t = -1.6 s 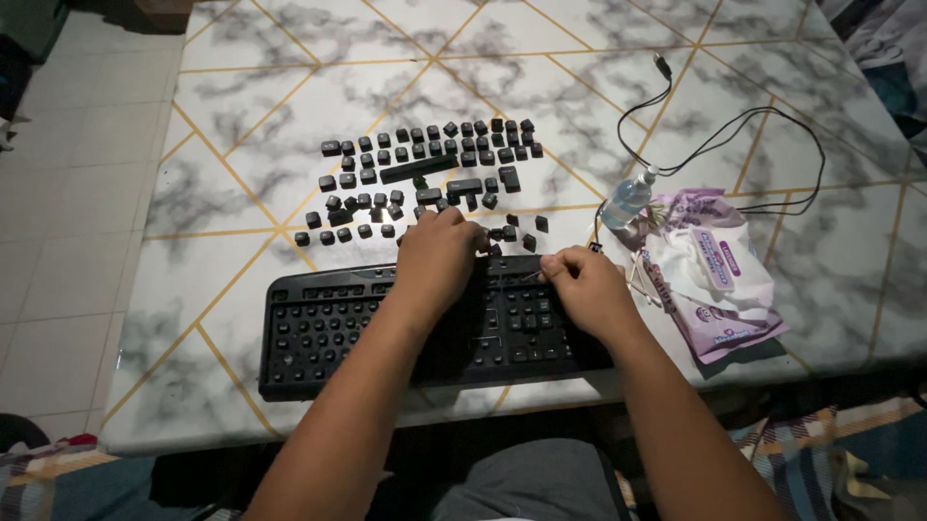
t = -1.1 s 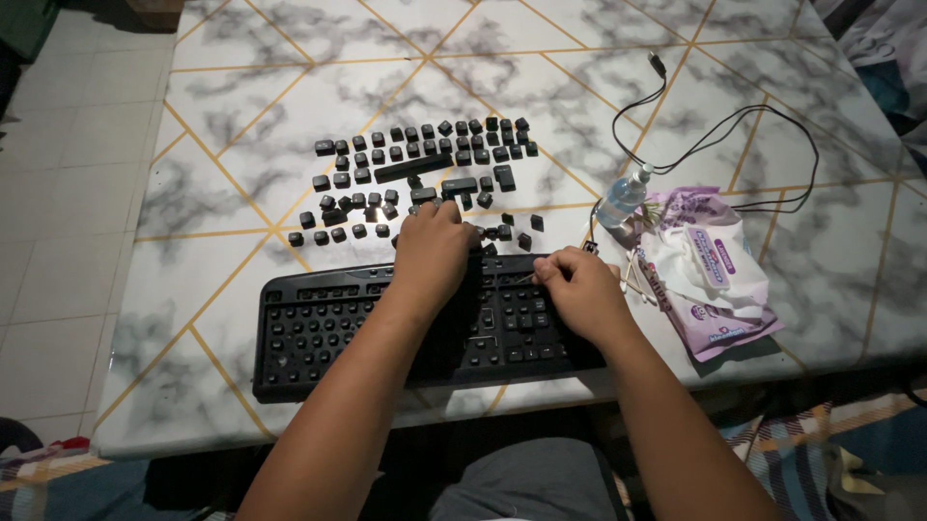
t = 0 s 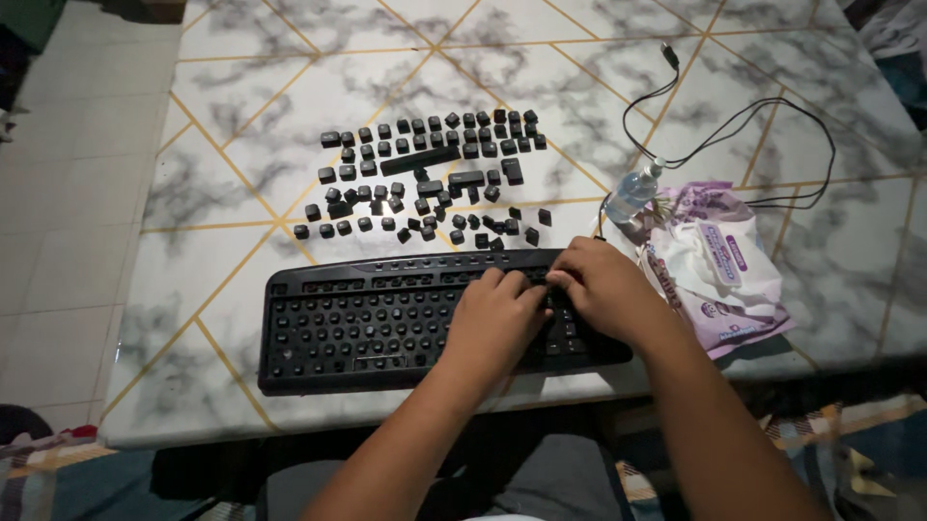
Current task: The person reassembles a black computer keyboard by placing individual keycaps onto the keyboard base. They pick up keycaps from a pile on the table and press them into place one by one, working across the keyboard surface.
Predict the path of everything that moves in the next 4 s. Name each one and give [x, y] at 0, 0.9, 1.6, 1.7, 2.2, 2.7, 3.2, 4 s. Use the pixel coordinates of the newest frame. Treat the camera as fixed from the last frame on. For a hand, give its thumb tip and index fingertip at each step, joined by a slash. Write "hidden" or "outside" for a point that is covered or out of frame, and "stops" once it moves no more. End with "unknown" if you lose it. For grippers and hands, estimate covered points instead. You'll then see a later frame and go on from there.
small black keycap: hidden hidden [547, 294] [541, 292] [511, 219] [513, 216] [501, 224] [501, 224]
left hand: [547, 317]/[543, 293] [544, 312]/[537, 303] [547, 305]/[540, 296] [546, 302]/[538, 293] [504, 236]/[501, 232] [507, 238]/[507, 232] [530, 329]/[528, 298] [520, 333]/[516, 313]
right hand: [552, 279]/[559, 277] [544, 269]/[553, 279] [550, 262]/[556, 275] [554, 256]/[556, 272] [557, 255]/[562, 255] [553, 258]/[556, 258] [532, 287]/[537, 288] [520, 294]/[529, 303]

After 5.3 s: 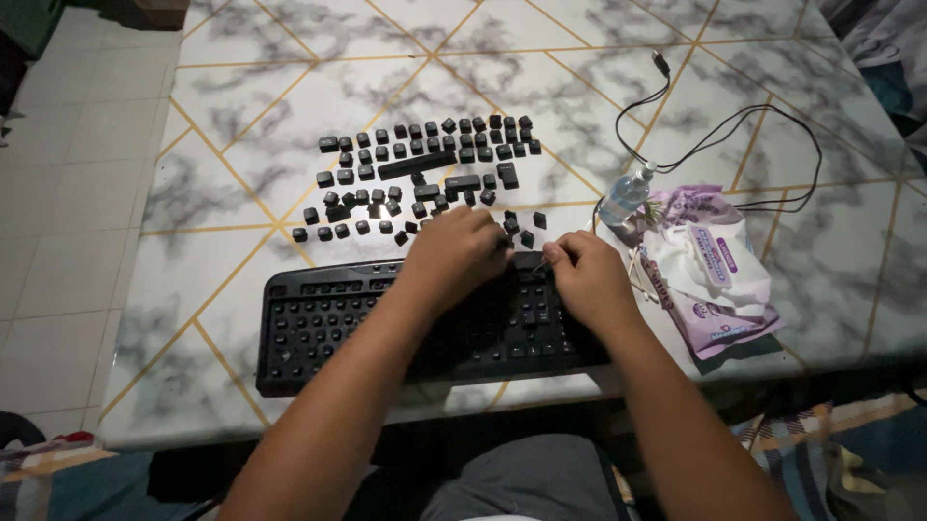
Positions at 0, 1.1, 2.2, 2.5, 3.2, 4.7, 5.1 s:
left hand: [507, 256]/[497, 246] [533, 316]/[523, 294] [528, 328]/[524, 309] [527, 329]/[522, 312] [526, 310]/[518, 292] [539, 327]/[543, 304] [544, 325]/[542, 306]
right hand: [547, 247]/[555, 253] [542, 290]/[545, 285] [530, 289]/[540, 292] [529, 288]/[538, 291] [535, 275]/[547, 285] [547, 296]/[555, 294] [551, 296]/[558, 295]

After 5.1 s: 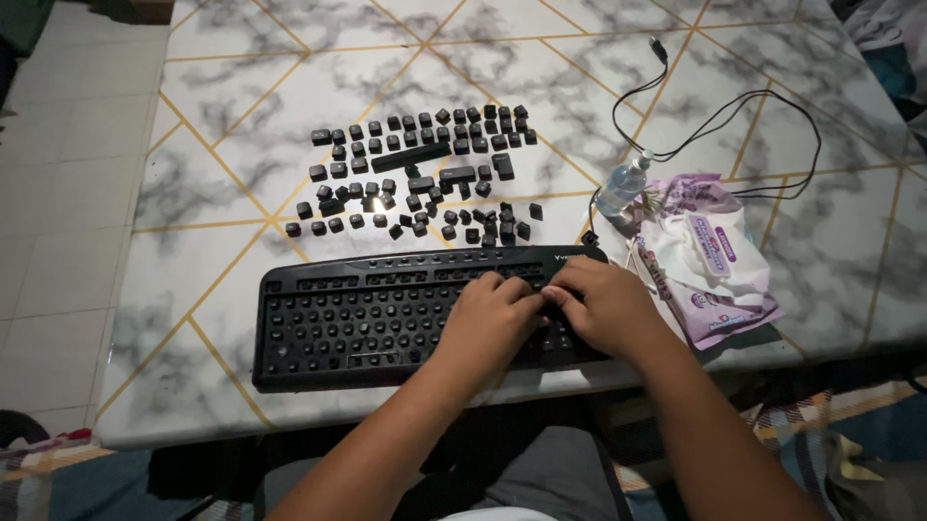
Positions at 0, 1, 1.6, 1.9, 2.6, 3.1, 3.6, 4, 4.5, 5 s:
black keyboard: [435, 316] [435, 316] [435, 316] [435, 316] [435, 316] [435, 316] [435, 316] [438, 303] [436, 295] [436, 295]
small black keycap: hidden [548, 310] [536, 290] [495, 224] hidden hidden hidden hidden hidden hidden
left hand: [542, 324]/[540, 305] [545, 328]/[542, 312] [539, 302]/[531, 295] [500, 230]/[494, 228] [521, 275]/[515, 269] [518, 364]/[517, 333] [523, 358]/[522, 337] [519, 338]/[514, 320] stops
right hand: [549, 294]/[556, 293] [545, 286]/[553, 293] [567, 265]/[571, 273] [562, 271]/[566, 276] [546, 301]/[553, 301] [531, 322]/[537, 321] [533, 321]/[541, 323] [528, 298]/[535, 299] [522, 288]/[532, 293] [521, 293]/[527, 296]

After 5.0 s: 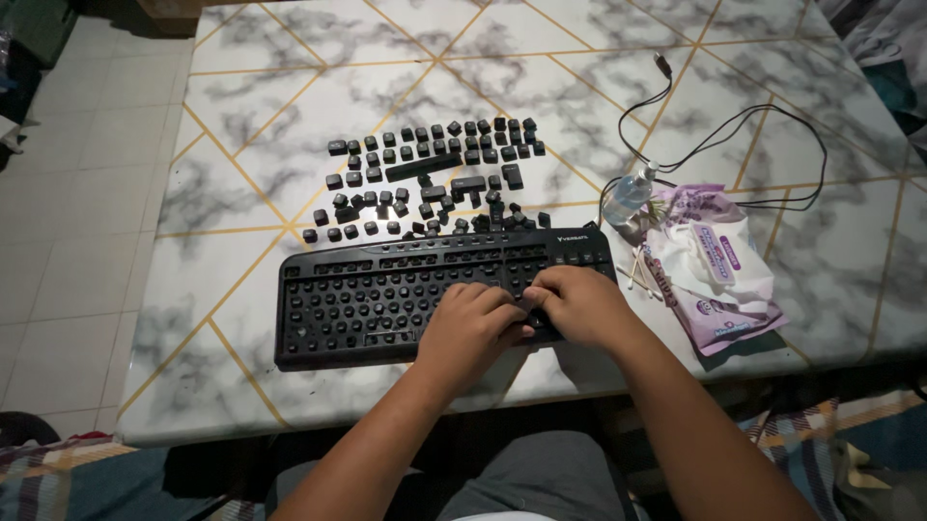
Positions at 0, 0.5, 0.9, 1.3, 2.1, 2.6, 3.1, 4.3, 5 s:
small black keycap: hidden hidden hidden hidden hidden hidden [521, 321] [492, 223] [484, 201]
left hand: [529, 334]/[519, 319] [528, 335]/[522, 312] [528, 339]/[523, 313] [527, 337]/[523, 312] [527, 334]/[518, 315] [528, 336]/[523, 310] [528, 335]/[523, 313] [494, 228]/[491, 219] [482, 206]/[480, 200]

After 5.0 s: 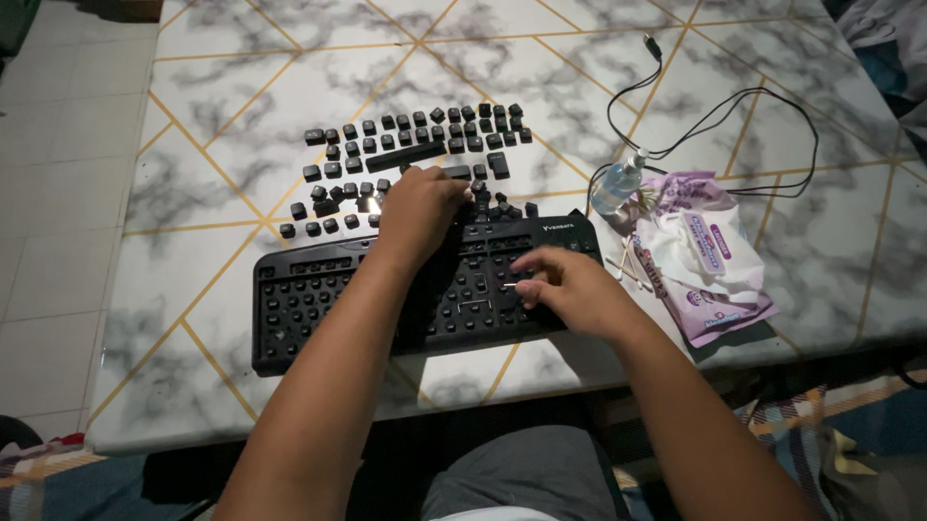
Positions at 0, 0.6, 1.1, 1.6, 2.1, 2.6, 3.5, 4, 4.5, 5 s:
thin metal prying tool: [513, 285] hidden hidden hidden hidden [534, 287] [535, 282] [546, 299] hidden hidden
small black keycap: hidden hidden hidden hidden [521, 309] [510, 265] [481, 198] hidden hidden hidden
left hand: [469, 198]/[467, 191] [530, 327]/[523, 301] [528, 323]/[519, 305] [529, 323]/[523, 304] [530, 321]/[522, 303] [508, 269]/[508, 264] [476, 205]/[476, 199] [527, 294]/[524, 283] [530, 328]/[519, 305] [527, 319]/[520, 305]
right hand: [521, 289]/[515, 273] [534, 291]/[534, 280] [539, 299]/[536, 294] [531, 298]/[534, 293] [530, 297]/[533, 292] [543, 284]/[543, 285] [547, 286]/[538, 279] [562, 298]/[556, 288] [555, 300]/[536, 295] [539, 305]/[534, 301]

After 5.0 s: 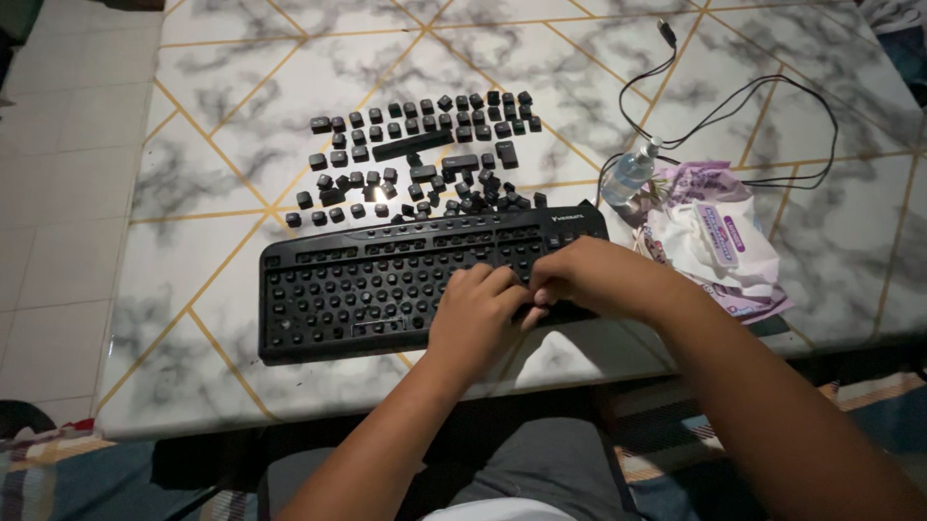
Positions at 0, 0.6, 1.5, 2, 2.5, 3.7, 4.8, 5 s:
small black keycap: hidden hidden hidden hidden hidden [552, 307] [537, 272] [507, 210]
left hand: [537, 315]/[529, 301] [546, 318]/[534, 301] [542, 315]/[532, 296] [550, 315]/[533, 296] [545, 314]/[534, 293] [554, 314]/[547, 298] [539, 282]/[533, 264] [511, 222]/[502, 206]
right hand: [548, 300]/[544, 297] [559, 297]/[565, 285] [538, 303]/[552, 295] [546, 275]/[558, 271] [557, 294]/[559, 288] [567, 325]/[577, 311] [575, 296]/[580, 288] [585, 291]/[591, 286]

